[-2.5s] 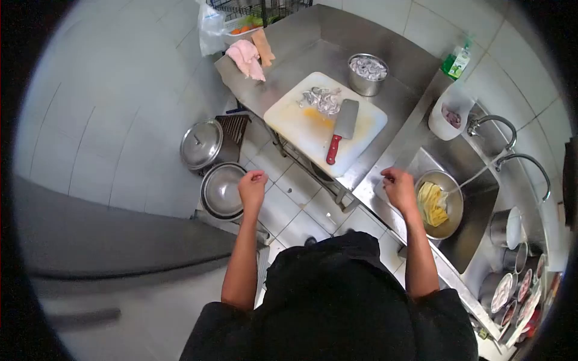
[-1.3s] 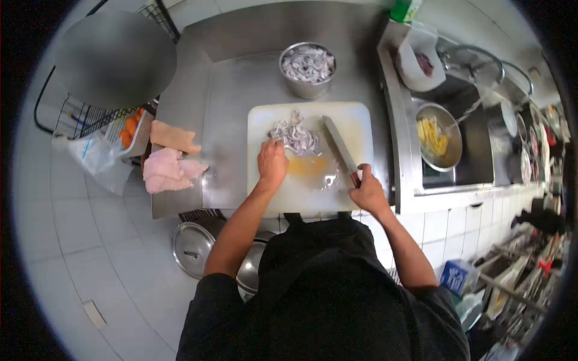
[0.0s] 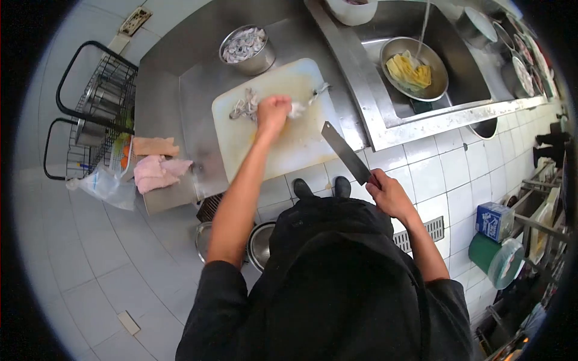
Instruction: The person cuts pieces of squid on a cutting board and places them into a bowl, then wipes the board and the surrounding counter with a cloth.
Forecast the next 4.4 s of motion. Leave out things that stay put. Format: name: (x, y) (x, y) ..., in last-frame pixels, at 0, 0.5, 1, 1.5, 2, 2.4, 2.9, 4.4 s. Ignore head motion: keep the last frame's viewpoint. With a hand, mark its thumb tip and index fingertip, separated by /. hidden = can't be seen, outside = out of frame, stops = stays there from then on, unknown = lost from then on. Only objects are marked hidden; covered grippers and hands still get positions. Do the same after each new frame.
red-handled cleaver: (351, 160) (326, 136) (338, 121) (342, 113) (345, 147) (347, 147) (347, 147) (365, 165)
squid tentacle piece: (298, 106) (294, 131) (296, 131) (253, 140) (251, 145) (251, 145) (251, 145) (303, 112)
left hand: (289, 106)/(288, 100) (285, 141)/(280, 137) (292, 144)/(285, 141) (239, 140)/(234, 136) (323, 98)/(322, 92) (279, 64)/(280, 64) (231, 59)/(230, 57) (299, 115)/(298, 119)
right hand: (369, 184)/(372, 180) (351, 158)/(356, 155) (359, 141)/(364, 138) (359, 134)/(362, 135) (364, 169)/(366, 171) (363, 172)/(366, 174) (363, 171)/(366, 170) (376, 188)/(380, 186)

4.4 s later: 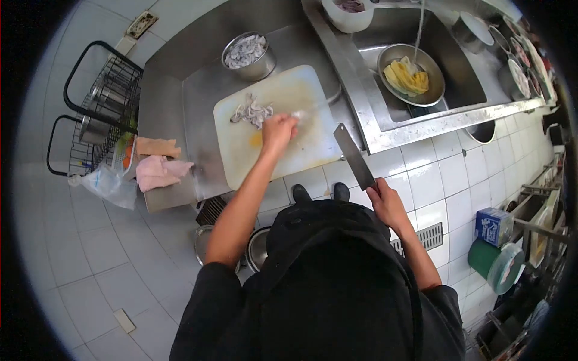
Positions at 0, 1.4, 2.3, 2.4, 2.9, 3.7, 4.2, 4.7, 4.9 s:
red-handled cleaver: (359, 166) (339, 152) (326, 165) (326, 164) (329, 165) (325, 163) (351, 184) (350, 159) (341, 148)
squid tentacle piece: (300, 116) (277, 123) (295, 133) (295, 133) (296, 133) (295, 130) (299, 130) (314, 118) (320, 110)
left hand: (296, 119)/(296, 123) (278, 126)/(275, 122) (303, 149)/(300, 145) (303, 149)/(301, 146) (303, 149)/(302, 145) (306, 147)/(305, 144) (304, 143)/(301, 139) (309, 124)/(309, 119) (319, 113)/(319, 105)
right hand: (370, 189)/(374, 188) (353, 176)/(359, 174) (343, 186)/(350, 185) (343, 187)/(350, 185) (345, 188)/(352, 185) (339, 185)/(347, 184) (369, 207)/(377, 202) (359, 175)/(358, 185) (349, 165)/(349, 174)

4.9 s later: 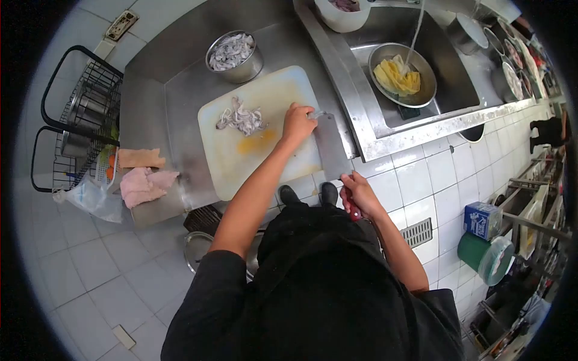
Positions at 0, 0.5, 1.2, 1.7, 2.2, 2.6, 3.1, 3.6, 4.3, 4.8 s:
red-handled cleaver: (336, 157) (316, 140) (316, 147) (319, 146) (328, 155) (336, 163) (347, 162) (324, 154) (342, 172) (330, 173)
squid tentacle piece: (312, 116) (278, 110) hidden hidden hidden hidden hidden hidden hidden hidden
squid tentacle piece: hidden hidden (214, 120) (217, 122) (222, 120) (249, 81) (296, 131) (289, 141) stops
left hand: (311, 118)/(310, 110) (282, 101)/(282, 98) (209, 77)/(208, 73) (214, 134)/(214, 128) (215, 119)/(212, 117) (249, 66)/(244, 62) (290, 138)/(283, 137) (281, 144)/(276, 141) (296, 162)/(293, 153) (301, 154)/(299, 150)
right hand: (344, 175)/(345, 184) (333, 161)/(340, 171) (324, 170)/(328, 175) (328, 170)/(334, 173) (341, 178)/(348, 179) (350, 185)/(356, 186) (360, 190)/(365, 187) (340, 178)/(347, 176) (357, 196)/(364, 194) (347, 195)/(354, 192)

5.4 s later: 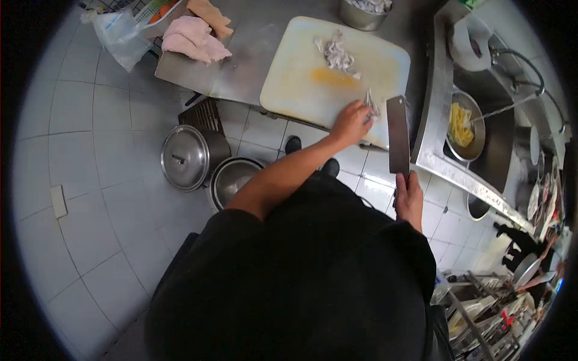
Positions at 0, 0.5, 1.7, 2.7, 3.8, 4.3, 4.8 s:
red-handled cleaver: (399, 145) (401, 147) (392, 175) (390, 140) (364, 79) stops
squid tentacle piece: (370, 105) (373, 107) (376, 108) (395, 94) outside hidden hidden
left hand: (368, 121)/(368, 112) (360, 115)/(359, 108) (371, 117)/(370, 116) (392, 93)/(391, 87) (371, 2)/outside (314, 72)/(311, 73) (352, 79)/(349, 81)
right hand: (397, 176)/(400, 178) (403, 177)/(407, 181) (399, 203)/(405, 205) (399, 154)/(394, 160) (463, 112)/(464, 103) (518, 95)/(523, 90) (518, 119)/(514, 115)

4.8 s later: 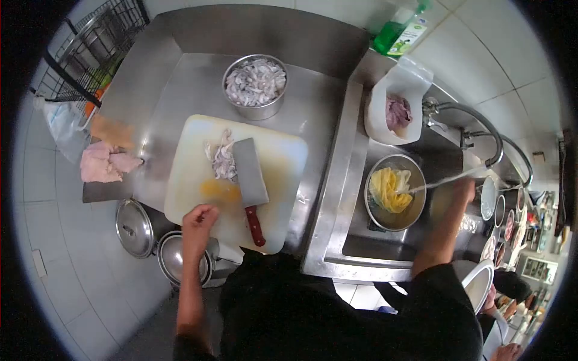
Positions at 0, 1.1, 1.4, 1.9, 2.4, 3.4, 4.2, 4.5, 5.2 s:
red-handled cleaver: (251, 185) (251, 185) (251, 185) (251, 185) (253, 183) (262, 210) (257, 213) (256, 218) (260, 225)
squid tentacle piece: hidden hidden hidden hidden (219, 162) (196, 157) (210, 153) (214, 152) (188, 157)
metal faucet handle: (433, 119) (436, 127) (433, 127) (428, 127) (420, 127) stops
left hand: (216, 212)/(216, 211) outside (195, 358)/outside (147, 215)/(156, 208) (210, 170)/(208, 166) (182, 156)/(185, 151) (198, 149)/(198, 148) (198, 144)/(200, 144) (179, 142)/(187, 134)
right hand: (468, 170)/(464, 166) (440, 128)/(448, 134) (431, 134)/(437, 140) (350, 191)/(352, 185) (245, 226)/(254, 214) (246, 248)/(260, 239) (239, 249)/(254, 241) (238, 254)/(252, 247) (243, 262)/(257, 253)

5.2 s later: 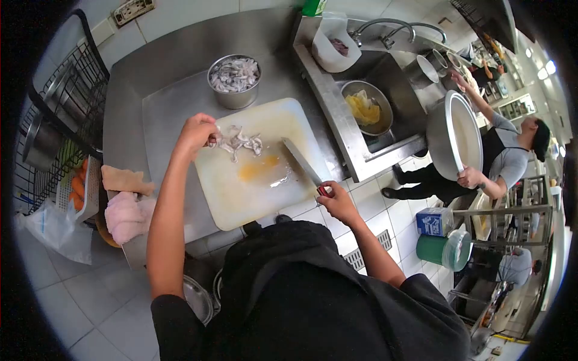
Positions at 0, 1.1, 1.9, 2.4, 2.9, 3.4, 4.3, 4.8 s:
red-handled cleaver: (307, 168) (316, 169) (319, 173) (315, 174) (275, 205) (287, 203) (275, 212) (275, 214)
squid tentacle piece: (226, 143) (221, 168) (227, 129) (246, 197) (244, 202) (252, 177) (246, 189) (247, 189)
left hand: (215, 130)/(216, 124) (207, 176)/(206, 173) (225, 116)/(215, 113) (239, 219)/(234, 219) (236, 225)/(232, 222) (225, 196)/(216, 184) (241, 217)/(237, 216) (237, 218)/(236, 218)
right hand: (319, 200)/(322, 188) (335, 198)/(334, 185) (339, 202)/(338, 190) (334, 197)/(337, 192) (301, 221)/(303, 213) (311, 217)/(312, 210) (299, 227)/(301, 220) (299, 228)/(303, 221)

